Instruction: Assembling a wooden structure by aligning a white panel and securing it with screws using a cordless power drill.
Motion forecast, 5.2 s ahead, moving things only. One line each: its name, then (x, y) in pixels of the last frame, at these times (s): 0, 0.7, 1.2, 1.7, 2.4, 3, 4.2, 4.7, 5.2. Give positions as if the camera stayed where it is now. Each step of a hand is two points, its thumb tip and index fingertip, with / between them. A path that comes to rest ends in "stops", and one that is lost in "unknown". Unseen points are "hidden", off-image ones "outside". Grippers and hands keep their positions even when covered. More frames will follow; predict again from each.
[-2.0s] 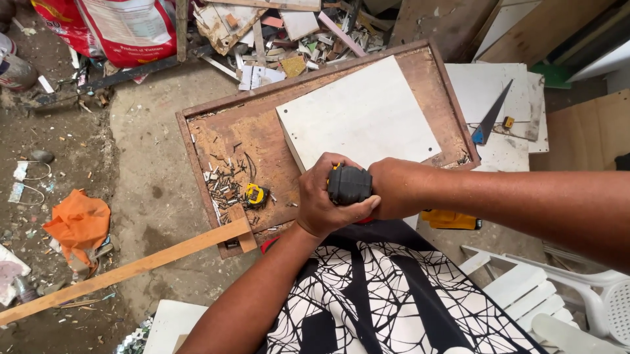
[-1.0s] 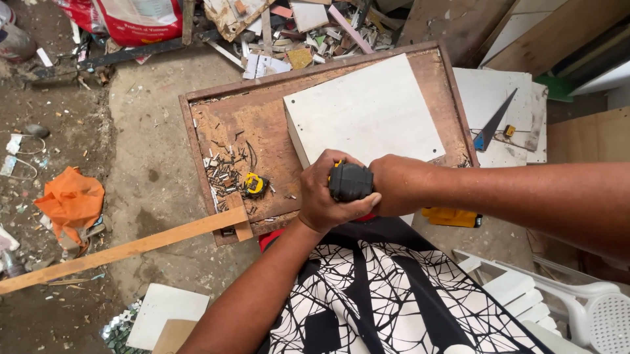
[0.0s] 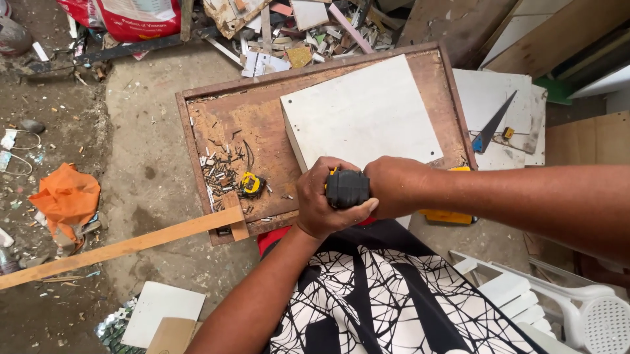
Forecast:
yellow and black cordless drill: (348, 189) (351, 176) (352, 186) (456, 181) (461, 297) (422, 241) (406, 254) (424, 248) (441, 242)
left hand: (370, 197)/(347, 171) (376, 194)/(354, 165) (378, 215)/(360, 170) (331, 196)/(315, 203) (334, 193)/(317, 207) (271, 217)/(265, 220) (223, 164)/(226, 162) (229, 166)/(227, 167) (230, 171)/(230, 175)
right hand: (375, 203)/(378, 204) (362, 210)/(374, 208) (360, 217)/(373, 212) (441, 207)/(450, 188) (452, 308)/(459, 309) (419, 259)/(424, 258) (402, 270)/(414, 265) unknown

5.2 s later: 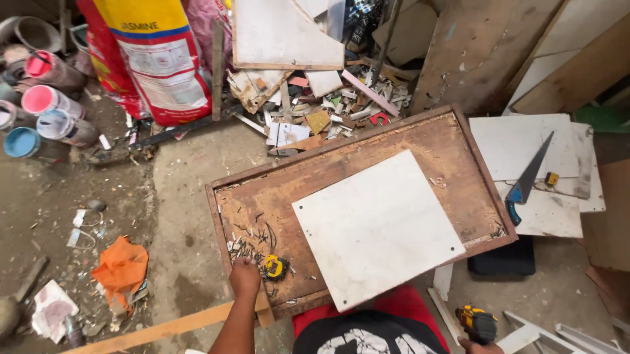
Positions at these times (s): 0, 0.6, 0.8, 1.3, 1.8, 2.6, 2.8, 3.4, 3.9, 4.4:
yellow and black cordless drill: (477, 324) (478, 224) (473, 233) (487, 309) outside (493, 262) (471, 222) (439, 176) (419, 162) (428, 184)
white-panelled wooden box: (378, 229) (368, 225) (365, 220) (375, 201) (365, 198) (390, 219) (392, 222) (390, 226) (379, 227) (380, 229)
left hand: (250, 260)/(251, 262) (298, 247)/(301, 251) (302, 223)/(302, 224) (379, 142)/(388, 135) (444, 222)/(460, 215) (436, 271)/(436, 272) (448, 274)/(451, 273) (290, 242)/(292, 244) (293, 216)/(293, 214) (292, 216)/(286, 216)
right hand: (457, 335)/(469, 343) (462, 245)/(463, 231) (449, 251)/(458, 235) (456, 301)/(454, 296) (481, 353)/outside (505, 285)/(500, 258) (476, 241)/(474, 225) (431, 189)/(439, 190) (422, 177)/(423, 168) (431, 205)/(435, 185)

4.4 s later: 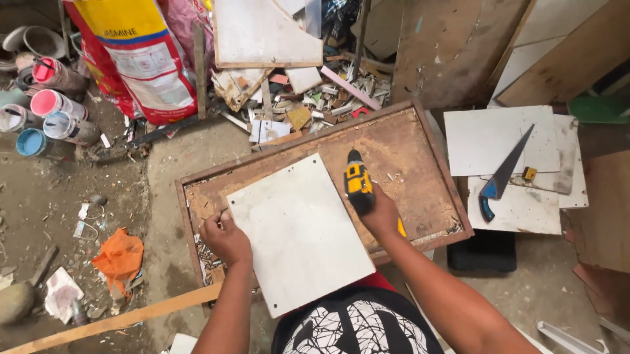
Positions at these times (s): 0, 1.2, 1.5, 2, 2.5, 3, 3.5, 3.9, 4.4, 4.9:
yellow and black cordless drill: (358, 184) (434, 327) (434, 336) (429, 333) (434, 330) (408, 252) (369, 209) (377, 223) (381, 223) (369, 209)
left hand: (224, 216)/(219, 216) (369, 267)/(369, 267) (364, 261)/(368, 261) (368, 266)/(370, 267) (363, 257)/(365, 257) (234, 253)/(239, 248) (243, 265)/(251, 281) (247, 264)/(249, 272) (249, 264)/(259, 272) (248, 261)/(247, 277)
right hand: (358, 204)/(366, 185) (412, 343)/(422, 326) (410, 353)/(416, 343) (404, 352)/(411, 338) (409, 347)/(421, 325) (393, 266)/(402, 264) (363, 229)/(375, 214) (368, 254)/(372, 227) (381, 259)/(375, 234) (363, 229)/(377, 211)

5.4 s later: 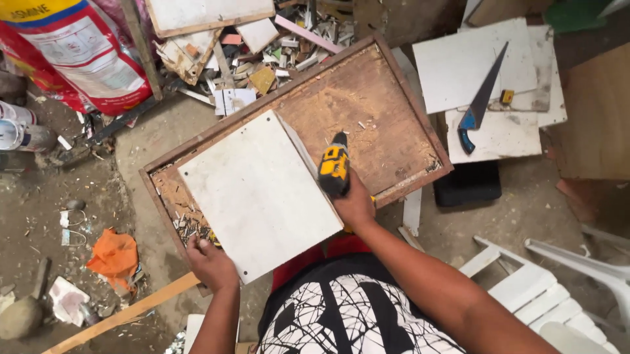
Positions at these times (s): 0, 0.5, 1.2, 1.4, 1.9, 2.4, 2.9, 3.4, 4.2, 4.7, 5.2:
yellow and black cordless drill: (334, 166) (411, 228) (406, 273) (394, 274) (390, 274) (389, 269) (384, 259) (389, 263) (370, 262) (364, 274) (367, 274)
left hand: (199, 243)/(195, 237) (333, 230)/(331, 228) (324, 225)/(333, 209) (327, 225)/(332, 205) (328, 224)/(332, 204) (330, 223)/(333, 205) (331, 223)/(334, 206) (331, 225)/(335, 208) (356, 258)/(348, 218) (348, 262)/(348, 239) (350, 262)/(350, 237)
right hand: (328, 189)/(340, 167) (391, 251)/(409, 236) (384, 300)/(394, 271) (375, 299)/(379, 279) (374, 302)/(378, 272) (373, 295)/(375, 268) (367, 288)/(371, 263) (382, 292)/(384, 274) (377, 290)/(381, 284) stops

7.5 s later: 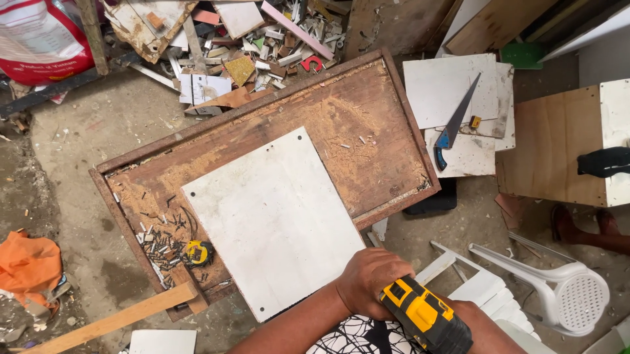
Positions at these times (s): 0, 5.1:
yellow and black cordless drill: (422, 314) (383, 288)
left hand: (411, 303)/(412, 277) (477, 316)/(456, 331)

